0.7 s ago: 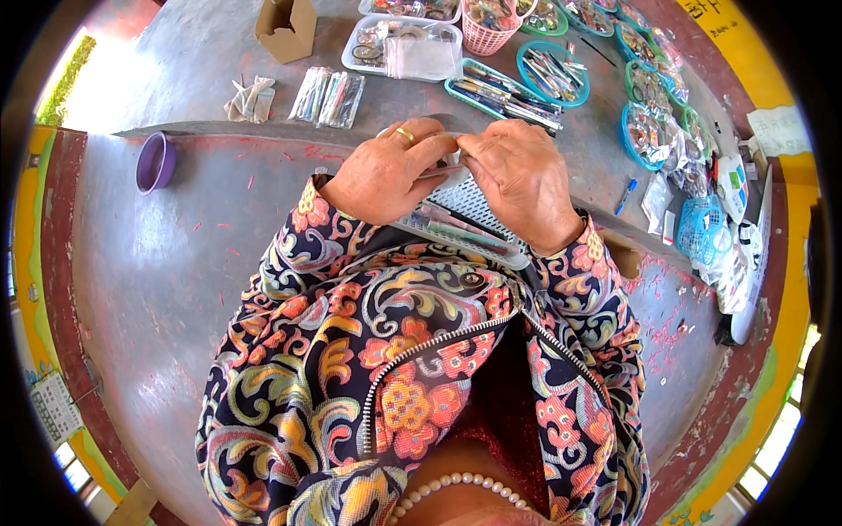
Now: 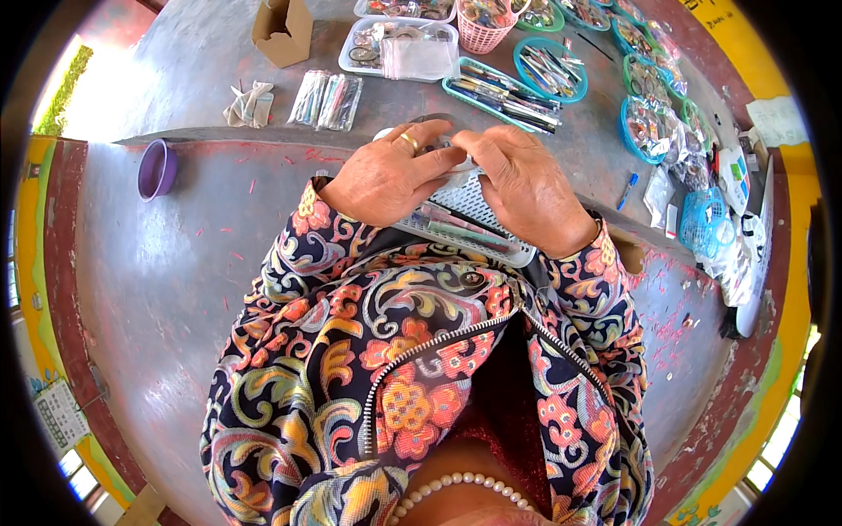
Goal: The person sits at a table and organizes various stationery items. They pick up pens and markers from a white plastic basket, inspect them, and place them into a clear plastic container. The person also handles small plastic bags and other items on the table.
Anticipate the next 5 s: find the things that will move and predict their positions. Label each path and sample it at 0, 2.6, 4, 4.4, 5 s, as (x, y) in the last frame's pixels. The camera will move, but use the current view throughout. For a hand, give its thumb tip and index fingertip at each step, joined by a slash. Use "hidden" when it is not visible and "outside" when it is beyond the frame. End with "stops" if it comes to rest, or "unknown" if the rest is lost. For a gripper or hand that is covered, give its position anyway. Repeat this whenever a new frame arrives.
black pen: (455, 214) (455, 214) (455, 214) (454, 212) (520, 200)
left hand: (441, 179)/(465, 154) (452, 183)/(458, 156) (448, 177)/(456, 153) (442, 177)/(452, 152) (438, 180)/(448, 155)

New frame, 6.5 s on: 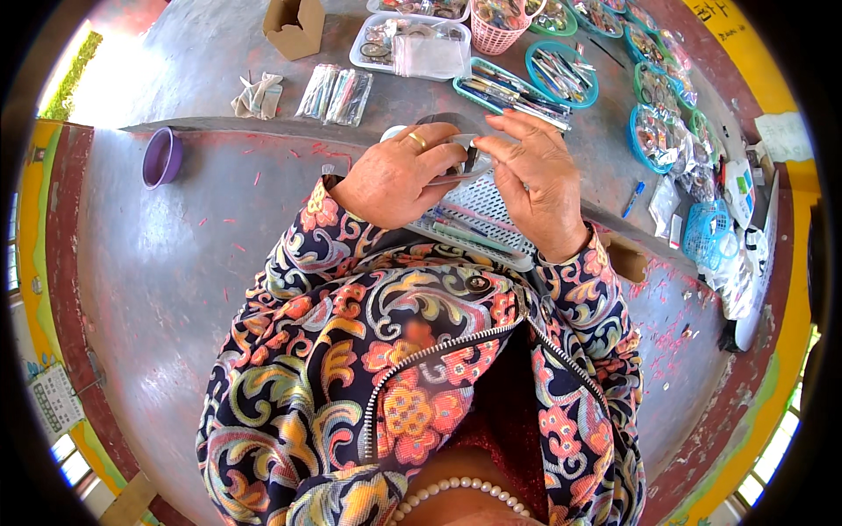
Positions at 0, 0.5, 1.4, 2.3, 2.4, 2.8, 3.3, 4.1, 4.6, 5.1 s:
pale pink pen: (474, 217) (474, 217) (474, 217) (466, 214) (467, 211) (492, 207) (567, 185) (579, 180) (526, 157) (483, 160)
right hand: (500, 157)/(488, 139) (488, 164)/(499, 170) (497, 159)/(501, 164) (485, 218)/(485, 213) (482, 218)/(483, 212) (517, 218)/(513, 210) (578, 182)/(591, 144) (623, 173)/(628, 160) (537, 166)/(566, 140) (497, 156)/(499, 142)

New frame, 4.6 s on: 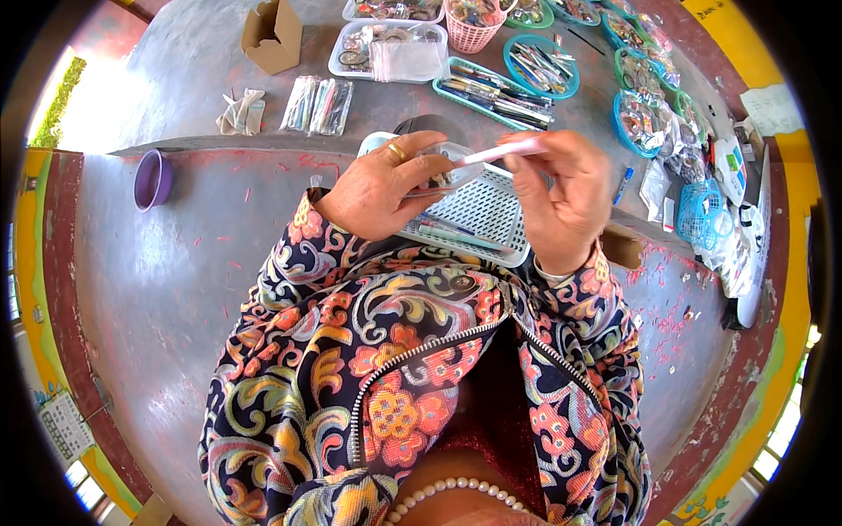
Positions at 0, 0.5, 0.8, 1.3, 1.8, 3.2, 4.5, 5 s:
clear zip bag of pens: (446, 170) (441, 169) (442, 169) (432, 167) (424, 162) (422, 163) (407, 143) (407, 144)
pale pink pen: (497, 153) (459, 160) (457, 157) (445, 165) hidden hidden hidden hidden
mint green pen: (459, 237) (459, 237) (459, 237) (459, 237) (459, 237) (459, 237) (482, 195) (524, 180)
left hand: (431, 195)/(448, 166) (431, 192)/(446, 165) (430, 194)/(447, 164) (425, 194)/(432, 125) (412, 183)/(411, 130) (417, 191)/(418, 144) (404, 160)/(405, 128) (403, 163)/(399, 126)
right hand: (512, 161)/(538, 132) (473, 154)/(474, 141) (476, 160)/(486, 163) (479, 159)/(481, 165) (477, 154)/(478, 163) (473, 144)/(468, 154) (486, 200)/(482, 192) (543, 170)/(541, 154)

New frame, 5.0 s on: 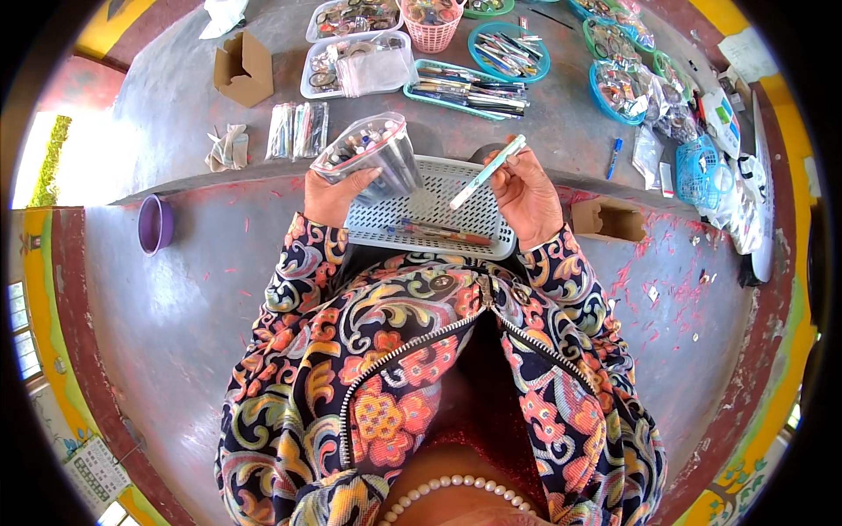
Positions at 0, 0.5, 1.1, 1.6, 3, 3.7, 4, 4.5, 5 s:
mint green pen: (487, 172) (492, 156) (287, 139) (283, 150) (318, 172) (343, 162) hidden hidden hidden
coral and clear pen: (460, 237) (460, 237) (460, 237) (460, 237) (460, 237) (460, 237) (460, 237) (439, 231) (437, 229)
left hand: (374, 176)/(365, 140) (378, 172)/(373, 144) (383, 172)/(376, 133) (387, 179)/(379, 135) (383, 173)/(374, 138) (382, 169)/(374, 138) (381, 168)/(378, 145) (387, 168)/(388, 147) (386, 170)/(387, 147)
right hand: (514, 157)/(511, 141) (531, 144)/(537, 120) (390, 88)/(389, 36) (365, 114)/(347, 76) (381, 149)/(363, 147) (377, 153)/(367, 145) (436, 198)/(432, 190) (449, 237)/(450, 227) (453, 230)/(450, 221)

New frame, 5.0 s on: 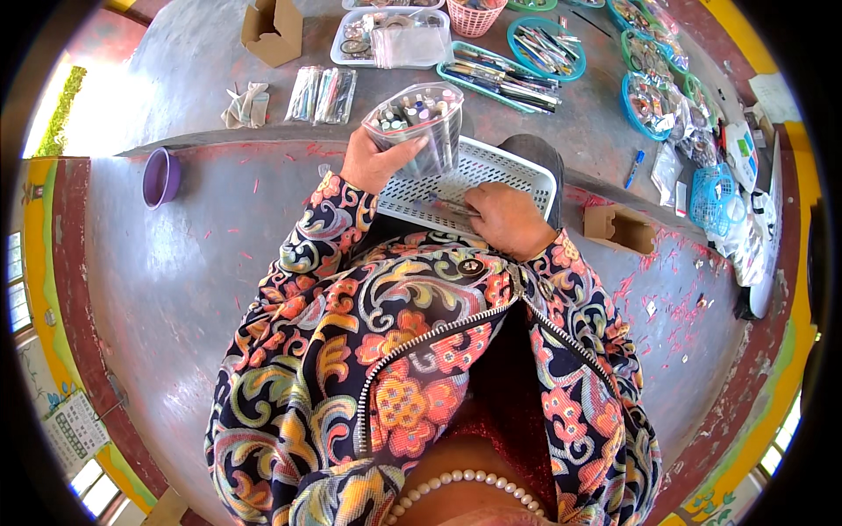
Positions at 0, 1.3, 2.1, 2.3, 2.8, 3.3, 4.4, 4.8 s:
coral and clear pen: (460, 210) (550, 158) (416, 91) (403, 95) (410, 117) (401, 126) hidden hidden
blue and clear pen: (456, 212) (456, 212) (456, 212) (456, 212) (456, 212) (456, 212) (472, 189) (541, 163)
right hand: (477, 214)/(474, 205) (566, 151)/(578, 129) (441, 78)/(447, 31) (426, 88)/(420, 54) (429, 118)/(421, 107) (427, 137)/(414, 126) (480, 191)/(478, 178) (564, 144)/(568, 127)

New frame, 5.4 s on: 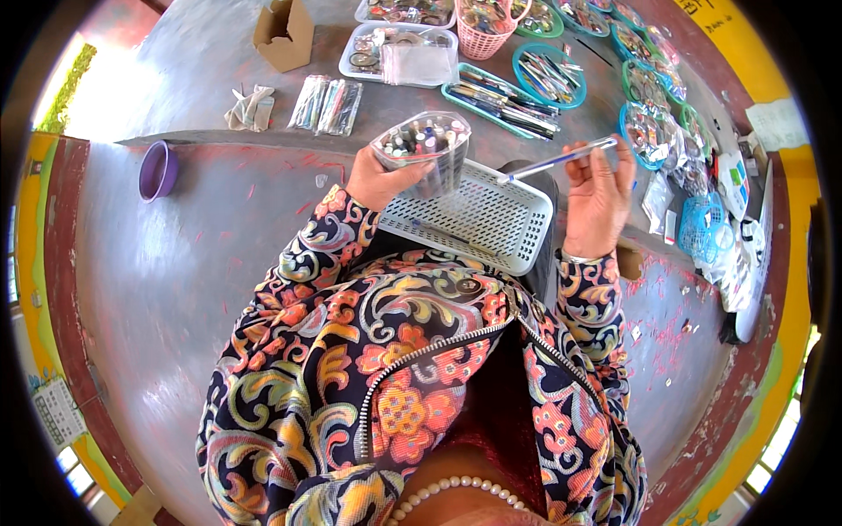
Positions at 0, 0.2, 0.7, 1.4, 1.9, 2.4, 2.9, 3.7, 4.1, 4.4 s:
blue and clear pen: (558, 160) (540, 127) (465, 107) (427, 134) (419, 139) hidden hidden hidden hidden hidden
blue and clear pen: (449, 237) (449, 237) (449, 237) (449, 237) (449, 237) (449, 237) (440, 221) (540, 184) (543, 179) (567, 136)
right hand: (599, 154)/(611, 138) (599, 121)/(625, 94) (497, 100)/(515, 57) (438, 144)/(432, 123) (435, 156)/(432, 142) (466, 201)/(462, 190) (455, 228)/(458, 219) (562, 167)/(563, 141) (571, 167)/(578, 149) (603, 131)/(627, 103)

